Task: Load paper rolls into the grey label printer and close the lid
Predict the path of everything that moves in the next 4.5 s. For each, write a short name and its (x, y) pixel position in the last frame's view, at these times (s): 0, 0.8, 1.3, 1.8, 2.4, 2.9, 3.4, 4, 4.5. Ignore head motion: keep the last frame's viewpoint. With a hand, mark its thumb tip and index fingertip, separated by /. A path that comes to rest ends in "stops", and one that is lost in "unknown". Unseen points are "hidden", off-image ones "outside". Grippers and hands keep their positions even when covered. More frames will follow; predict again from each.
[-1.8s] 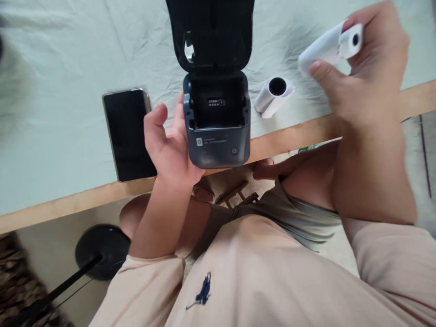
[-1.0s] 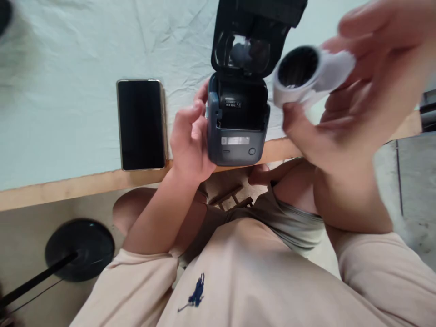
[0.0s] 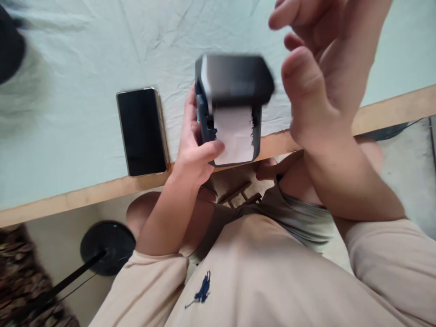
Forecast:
grey label printer: (230, 114) (230, 120) (237, 121) (223, 113) (220, 111) (220, 113) (226, 115) (227, 119) (230, 119)
paper roll with wide black core: (233, 127) (230, 147) (238, 119) (313, 61) (270, 94) stops
paper roll with narrow core: (327, 59) (327, 59) (327, 59) (327, 59) (327, 59) (341, 43) (268, 74) (233, 108) (233, 126)
left hand: (231, 139)/(207, 83) (198, 113)/(201, 121) (223, 117)/(226, 103) (197, 107)/(212, 110) (190, 106)/(209, 116) (191, 106)/(207, 115) (210, 109)/(213, 97) (214, 110)/(216, 98) (233, 136)/(214, 102)
right hand: (274, 63)/outside (236, 137)/(231, 70) (244, 119)/(239, 101) (323, 34)/(317, 39) (282, 98)/(295, 58) (322, 68)/outside (268, 109)/(246, 32) (238, 106)/(234, 108) (276, 61)/outside

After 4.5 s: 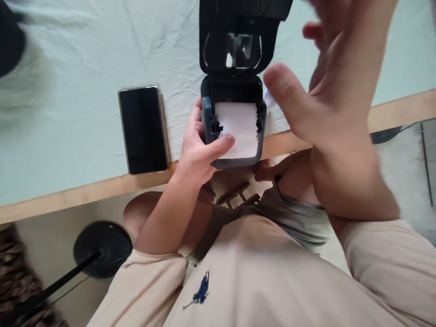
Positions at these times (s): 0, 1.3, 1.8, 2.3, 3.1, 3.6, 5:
grey label printer: (234, 118) (235, 120) (242, 126) (231, 115) (230, 114) (233, 116) (235, 119)
paper roll with wide black core: (268, 98) (268, 98) (268, 98) (268, 98) (307, 59) (272, 77) (240, 145)
paper roll with narrow core: (237, 125) (240, 119) (258, 118) (333, 51) hidden hidden hidden
left hand: (236, 135)/(218, 102) (193, 106)/(221, 105) (202, 104)/(226, 112) (185, 96)/(218, 102) (184, 93)/(218, 102) (218, 110)/(223, 99) (237, 138)/(217, 94)
right hand: (282, 62)/outside (261, 103)/(258, 106) (266, 127)/(252, 88) (304, 81)/(312, 53) (293, 85)/(288, 47) (268, 108)/(256, 21) (258, 98)/(261, 33)

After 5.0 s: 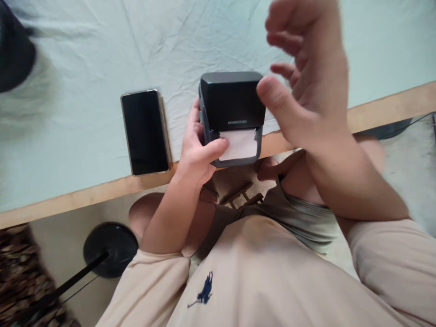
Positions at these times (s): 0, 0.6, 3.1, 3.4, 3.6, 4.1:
grey label printer: (232, 118) (232, 118) (223, 112) (226, 113) (228, 118) (233, 120)
paper roll with wide black core: (238, 144) (235, 144) (267, 96) stops
paper roll with narrow core: hidden (318, 53) (327, 39) (317, 31) (249, 91) (244, 104)
left hand: (234, 137)/(214, 94) (200, 113)/(205, 112) (197, 106)/(207, 94) (204, 107)/(208, 91) (212, 108)/(212, 93) (217, 114)/(214, 92)
right hand: (251, 95)/(252, 31) (248, 120)/(239, 72) (342, 35)/(327, 12) (286, 74)/outside (258, 110)/(225, 62) (248, 107)/(236, 96)

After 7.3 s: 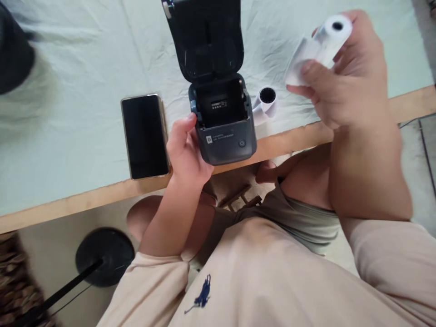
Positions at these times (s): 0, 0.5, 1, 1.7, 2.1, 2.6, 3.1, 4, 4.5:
grey label printer: (222, 116) (224, 116) (226, 118) (230, 126) (227, 123) (236, 125) (260, 116) (243, 121) (239, 125)
paper roll with wide black core: (264, 104) (267, 103) (300, 66) (238, 111) (232, 124) (244, 151) (264, 150) (236, 156) (229, 161)
paper roll with narrow core: (322, 49) (300, 70) stops
left hand: (192, 110)/(210, 120) (196, 111)/(210, 123) (198, 115)/(209, 127) (218, 119)/(222, 110) (225, 122)/(222, 114) (237, 144)/(220, 106) (213, 125)/(197, 90) (124, 133)/(111, 111) (121, 159)/(132, 148)
right hand: (293, 71)/(311, 46) (258, 117)/(266, 83) (279, 98)/(291, 49) (248, 119)/(235, 108) (248, 135)/(239, 135) (246, 116)/(248, 56) (262, 123)/(259, 72) (249, 136)/(249, 82) (243, 140)/(242, 89)

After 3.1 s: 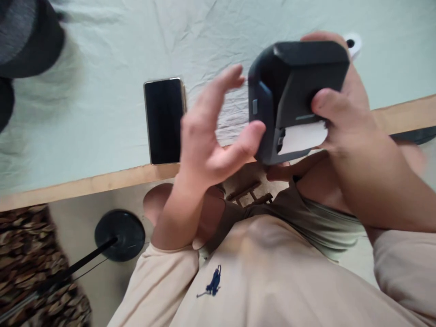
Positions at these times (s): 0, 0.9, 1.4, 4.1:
grey label printer: (297, 100) (278, 105) (272, 109) (274, 109)
paper roll with wide black core: (303, 137) (276, 140) stops
left hand: (248, 105)/(231, 66) (146, 115)/(135, 92) (141, 143)/(152, 132) (135, 128)/(119, 94)
right hand: (303, 106)/(301, 47) (285, 121)/(292, 57) (276, 126)/(283, 65) (276, 124)/(283, 62)

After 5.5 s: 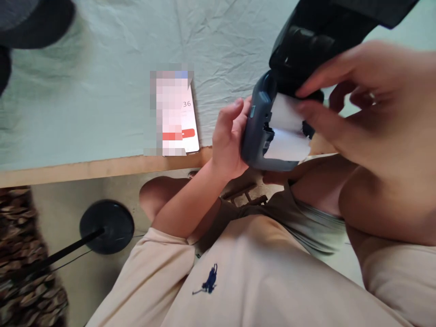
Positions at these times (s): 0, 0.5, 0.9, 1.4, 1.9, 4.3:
grey label printer: (279, 120) (280, 119) (277, 110) (278, 114) (280, 114) (283, 120)
paper roll with wide black core: (289, 123) (376, 67) outside hidden hidden (420, 51)
paper roll with narrow core: (350, 68) (350, 68) (350, 68) (358, 64) hidden (297, 142)
left hand: (227, 92)/(259, 89) (233, 88)/(261, 90) (230, 80)/(269, 95) (233, 88)/(268, 96) (238, 90)/(270, 96) (247, 102)/(260, 105)

